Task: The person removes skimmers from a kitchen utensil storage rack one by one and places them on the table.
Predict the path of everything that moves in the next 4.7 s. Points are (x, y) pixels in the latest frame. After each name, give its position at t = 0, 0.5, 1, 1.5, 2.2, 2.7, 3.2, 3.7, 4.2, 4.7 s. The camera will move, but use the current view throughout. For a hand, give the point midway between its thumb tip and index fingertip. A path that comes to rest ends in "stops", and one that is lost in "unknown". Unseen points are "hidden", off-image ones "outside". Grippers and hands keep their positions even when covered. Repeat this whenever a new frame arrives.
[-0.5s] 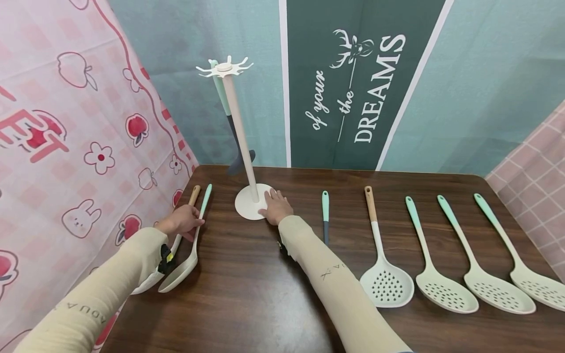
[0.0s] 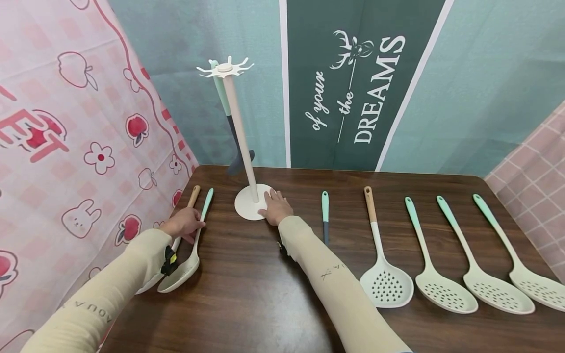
left hand: (205, 228) (206, 227) (204, 227) (204, 227) (204, 227) (206, 212) (209, 188) (210, 158) (220, 137) (224, 121)

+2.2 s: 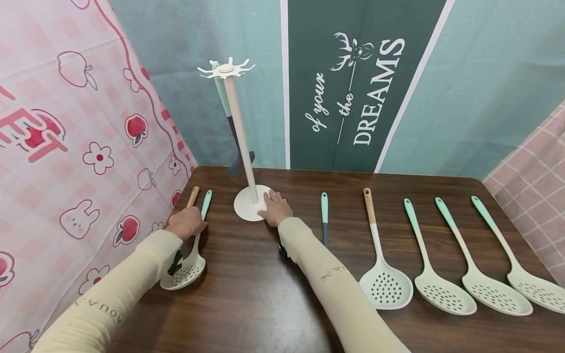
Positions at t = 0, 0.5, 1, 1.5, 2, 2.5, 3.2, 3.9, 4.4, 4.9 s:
left hand: (203, 227) (206, 213) (208, 188) (210, 159) (220, 138) (224, 122) (233, 112) (239, 116) stops

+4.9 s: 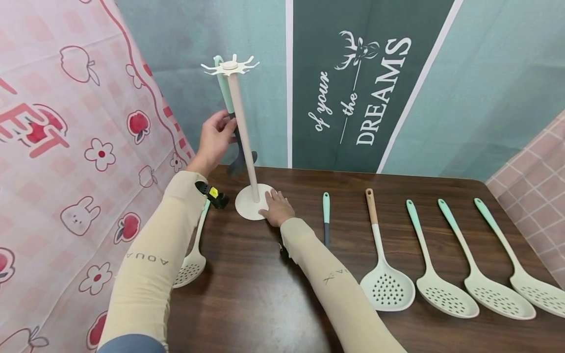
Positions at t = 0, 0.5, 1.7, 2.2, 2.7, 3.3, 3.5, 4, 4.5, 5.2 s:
dark gray skimmer with mint handle: (236, 126) (234, 125) (224, 129) (220, 140) (220, 153) (226, 180) (231, 192) (232, 210) (229, 224) (235, 236)
left hand: (241, 113) (238, 108) (230, 111) (227, 119) (226, 128) (234, 154) (239, 167) (240, 185) (238, 201) (245, 214)

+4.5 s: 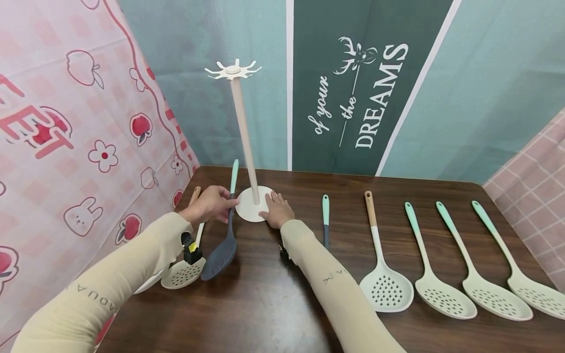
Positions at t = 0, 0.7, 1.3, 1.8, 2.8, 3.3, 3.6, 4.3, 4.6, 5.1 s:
dark gray skimmer with mint handle: (230, 226) (235, 238) (233, 244) stops
left hand: (238, 203) (246, 215) (243, 224) (238, 225) (236, 227) (237, 230) (237, 229) (237, 227) (240, 211) (270, 190)

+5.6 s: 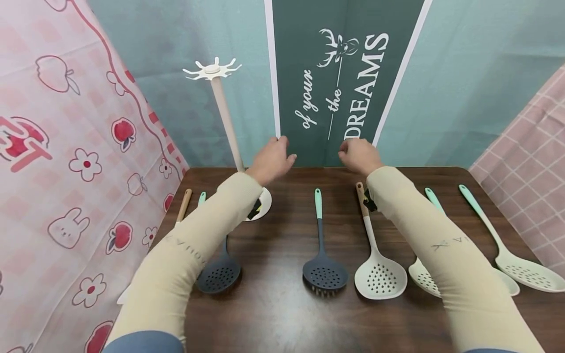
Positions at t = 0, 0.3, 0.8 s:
left hand: (295, 149) (298, 130) (302, 133)
right hand: (348, 151) (370, 139) (372, 138)

